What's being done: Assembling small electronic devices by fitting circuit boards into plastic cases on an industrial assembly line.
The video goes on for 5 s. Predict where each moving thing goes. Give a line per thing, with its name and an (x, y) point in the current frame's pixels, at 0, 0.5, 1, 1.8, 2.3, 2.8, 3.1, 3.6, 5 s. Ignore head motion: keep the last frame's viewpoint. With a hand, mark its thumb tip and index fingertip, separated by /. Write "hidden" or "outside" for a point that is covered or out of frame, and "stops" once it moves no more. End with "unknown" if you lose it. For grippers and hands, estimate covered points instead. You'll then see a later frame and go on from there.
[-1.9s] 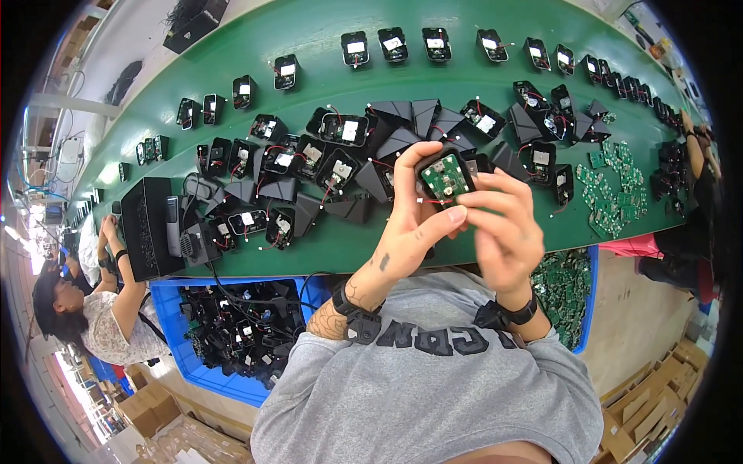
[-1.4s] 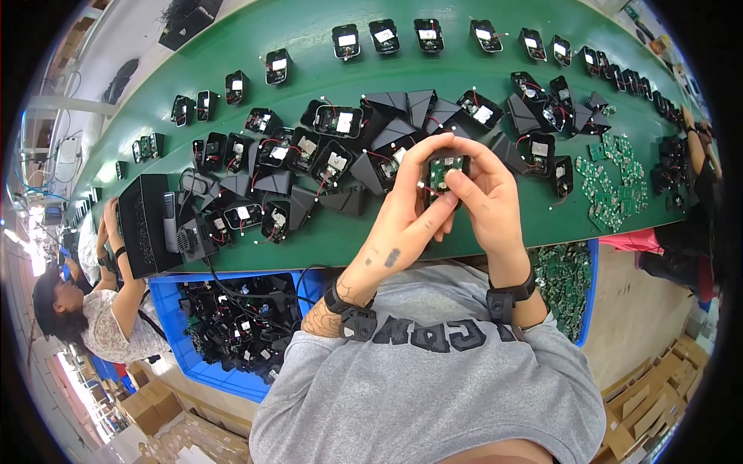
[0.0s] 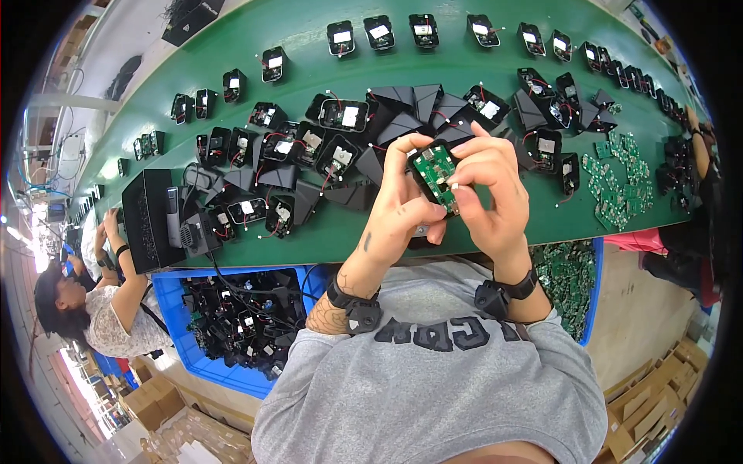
black plastic case: (437, 177) (427, 175) (427, 177) (437, 191) (436, 195) (426, 162) (419, 134) (234, 53) (249, 66)
green circuit board: (438, 175) (431, 175) (442, 183) (438, 191) (437, 195) (435, 159) (423, 136) (235, 50) (249, 63)
black plastic case: (182, 108) (182, 108) (182, 108) (182, 108) (182, 108) (182, 108) (182, 108) hidden (167, 119)
left hand: (438, 209)/(425, 137) (435, 188)/(419, 145) (436, 191)/(424, 158) (421, 180)/(439, 172) (422, 181)/(445, 173) (431, 175)/(414, 143) (411, 145)/(389, 115) (228, 60)/(221, 46) (162, 130)/(156, 132)
right hand: (458, 182)/(461, 180) (460, 186)/(465, 181) (455, 187)/(461, 184) (476, 196)/(458, 183) (477, 202)/(466, 194) (449, 173)/(453, 163) (422, 207)/(423, 149) (594, 169)/(605, 162) (603, 166)/(614, 158)

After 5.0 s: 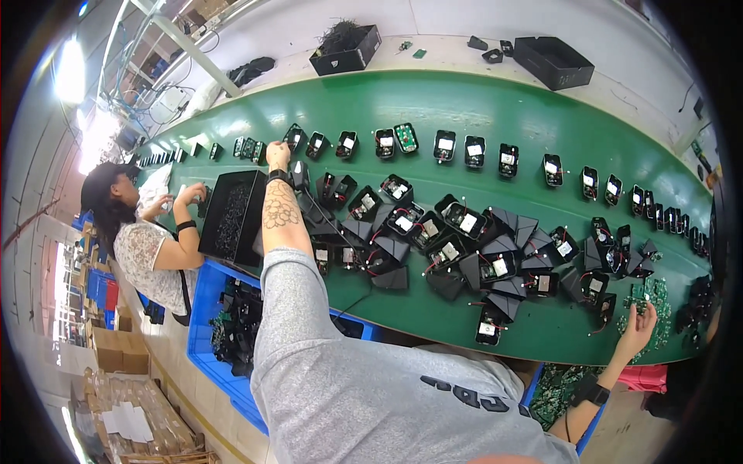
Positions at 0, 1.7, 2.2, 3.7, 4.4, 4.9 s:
black plastic case: (293, 138) (495, 284) (498, 284) (522, 292) (512, 278) (504, 289)
green circuit board: hidden (509, 307) (501, 313) (516, 295) (506, 281) (502, 294)
left hand: (285, 145)/(278, 142) (495, 288)/(506, 248) (496, 288)/(509, 247) (519, 303)/(533, 267) (530, 294)/(520, 251) (510, 290)/(509, 261)
right hand: (636, 308)/(648, 301) (530, 287)/(529, 270) (523, 293)/(522, 274) (526, 290)/(539, 265) (531, 290)/(532, 283) (532, 295)/(533, 295)

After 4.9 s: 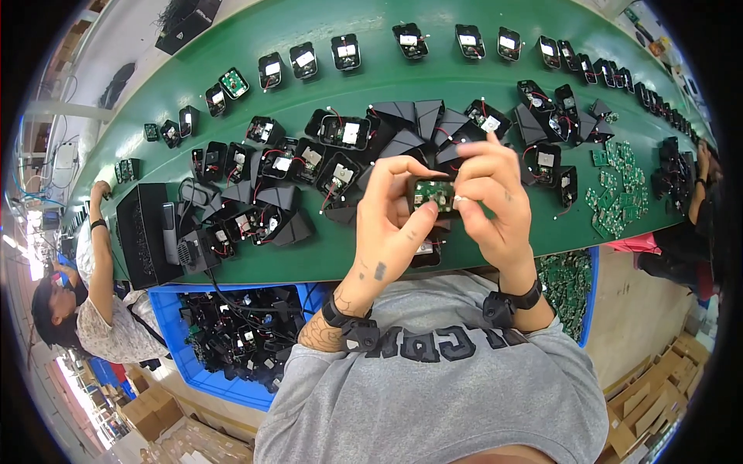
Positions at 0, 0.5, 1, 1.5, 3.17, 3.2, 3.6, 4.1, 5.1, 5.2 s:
black plastic case: (431, 195) (434, 194) (444, 193) (444, 207) (324, 36) stops
green circuit board: (433, 195) (443, 196) (444, 201) (444, 206) (330, 38) stops
black plastic case: (171, 133) (171, 133) (171, 133) (171, 133) (171, 133) (171, 133) (163, 139) (177, 126) (189, 129) (205, 120)
black plastic case: (188, 121) (188, 121) (188, 121) (188, 121) (188, 121) (188, 121) (188, 121) (183, 119) (186, 116) (204, 112)
black plastic case: (216, 100) (216, 100) (216, 100) (216, 100) (216, 100) (216, 100) (216, 100) (216, 100) (216, 100) (146, 96)
left hand: (433, 204)/(419, 167) (440, 210)/(425, 178) (448, 212)/(442, 181) (431, 190)/(435, 188) (310, 26)/(307, 2) (286, 24)/(279, 2) (172, 130)/(155, 126) (196, 116)/(189, 106) (207, 108)/(201, 109) (224, 99)/(216, 106)
right hand: (465, 202)/(465, 202) (462, 209)/(467, 208) (466, 201)/(465, 200) (476, 221)/(465, 209) (632, 222)/(633, 211) (626, 218)/(629, 208) (599, 201)/(611, 196) (599, 199)/(608, 193) (600, 205)/(607, 197) (600, 206)/(608, 198)

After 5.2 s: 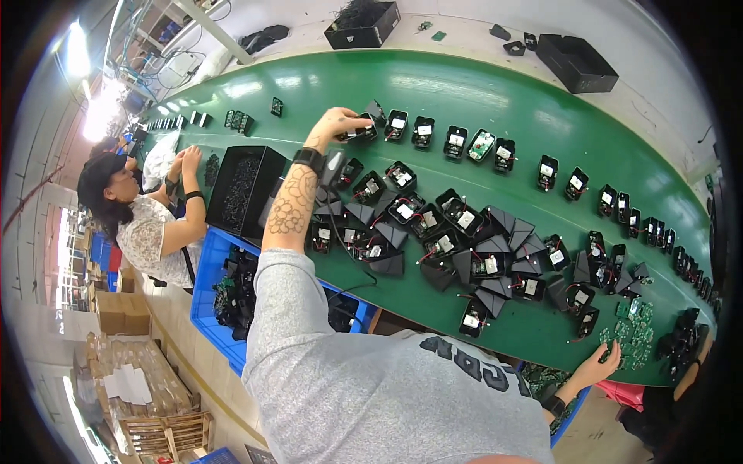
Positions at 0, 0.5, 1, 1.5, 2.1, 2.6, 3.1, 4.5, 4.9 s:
black plastic case: (375, 114) (375, 114) (375, 114) (375, 114) (375, 114) (350, 109) (342, 111) stops
black plastic case: (345, 133) (245, 160) hidden hidden hidden hidden hidden hidden hidden
black plastic case: (354, 132) (258, 168) hidden hidden hidden hidden hidden hidden hidden
black plastic case: (366, 128) (265, 176) hidden hidden hidden hidden hidden hidden hidden
black plastic case: (396, 125) (396, 125) (396, 125) (382, 124) (407, 126) (367, 118) (403, 124) hidden hidden
black plastic case: (423, 132) (423, 132) (423, 132) (408, 132) (425, 125) (384, 119) (416, 125) hidden hidden
black plastic case: (455, 142) (455, 142) (455, 142) (455, 142) (442, 130) (401, 149) (424, 130) hidden hidden
left hand: (365, 123)/(352, 123) (268, 157)/(260, 155) (276, 236)/(254, 214) (434, 150)/(411, 110) (433, 143)/(423, 121) (377, 121)/(369, 117) (414, 130)/(405, 116) (288, 284)/(268, 277) (329, 185)/(331, 169)

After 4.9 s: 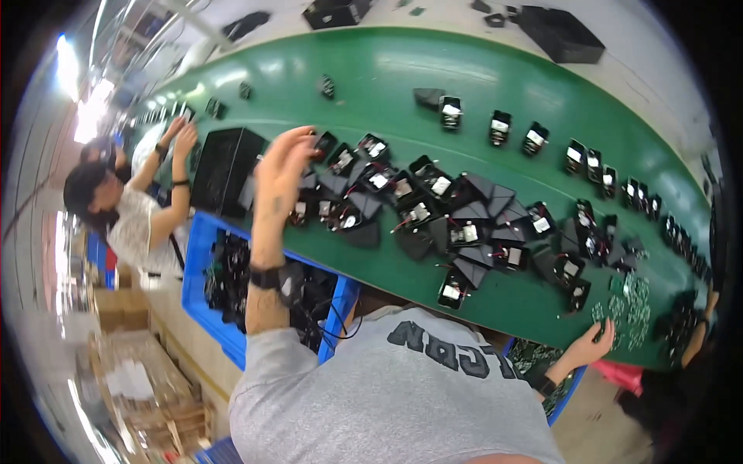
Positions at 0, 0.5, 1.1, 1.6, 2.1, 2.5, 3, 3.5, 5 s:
black plastic case: (428, 97) (432, 103) (381, 84) (400, 87) stops
black plastic case: (450, 111) (450, 111) (450, 111) (441, 110) (465, 129) (511, 205) (494, 204) (492, 202) (513, 218)
green circuit board: hidden hidden hidden (596, 305) (611, 308) (592, 254) (539, 218) (547, 230) (517, 213)
left hand: (308, 151)/(310, 136) (417, 102)/(417, 97) (402, 95)/(386, 81) (433, 107)/(435, 98) (425, 134)/(442, 105) (508, 222)/(521, 182) (495, 213)/(505, 174) (504, 215)/(505, 174) (507, 239)/(525, 188)
right hand: (602, 326)/(610, 322) (595, 328)/(603, 324) (593, 334)/(604, 328) (587, 314)/(604, 311) (603, 312)/(618, 308) (601, 266)/(608, 254) (550, 232)/(556, 216) (557, 254)/(562, 242) (518, 252)/(515, 234)

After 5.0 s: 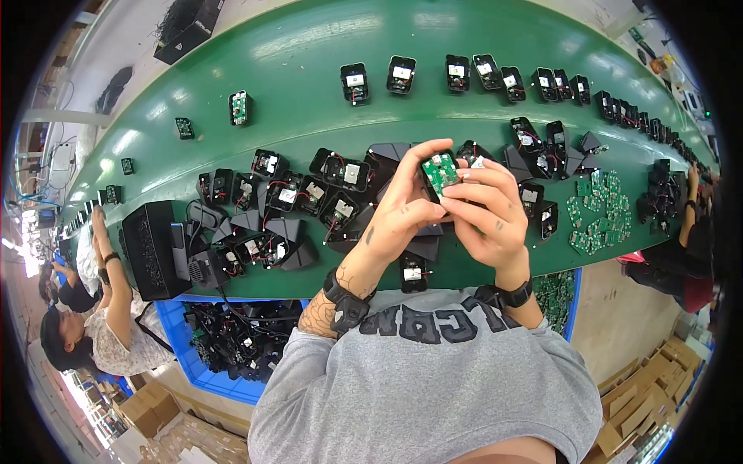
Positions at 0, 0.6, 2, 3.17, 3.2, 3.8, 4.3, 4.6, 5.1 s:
black plastic case: (440, 175) (460, 192) (427, 172) (453, 191) (454, 193) (438, 190) (443, 192) (440, 191) (436, 188)
green circuit board: (441, 173) (462, 190) (425, 169) (453, 190) (454, 192) (446, 191) (452, 193) (450, 193) hidden
left hand: (441, 210)/(440, 140) (458, 214)/(456, 147) (443, 187)/(428, 145) (454, 206)/(438, 160) (452, 207)/(437, 162) (437, 203)/(440, 167) stops
right hand: (461, 212)/(448, 199) (456, 188)/(453, 159) (466, 197)/(471, 154) (480, 185)/(478, 184) (480, 186)/(476, 186) (464, 196)/(467, 195) (467, 207)/(470, 205) (465, 208)/(466, 206) (459, 200)/(461, 196)

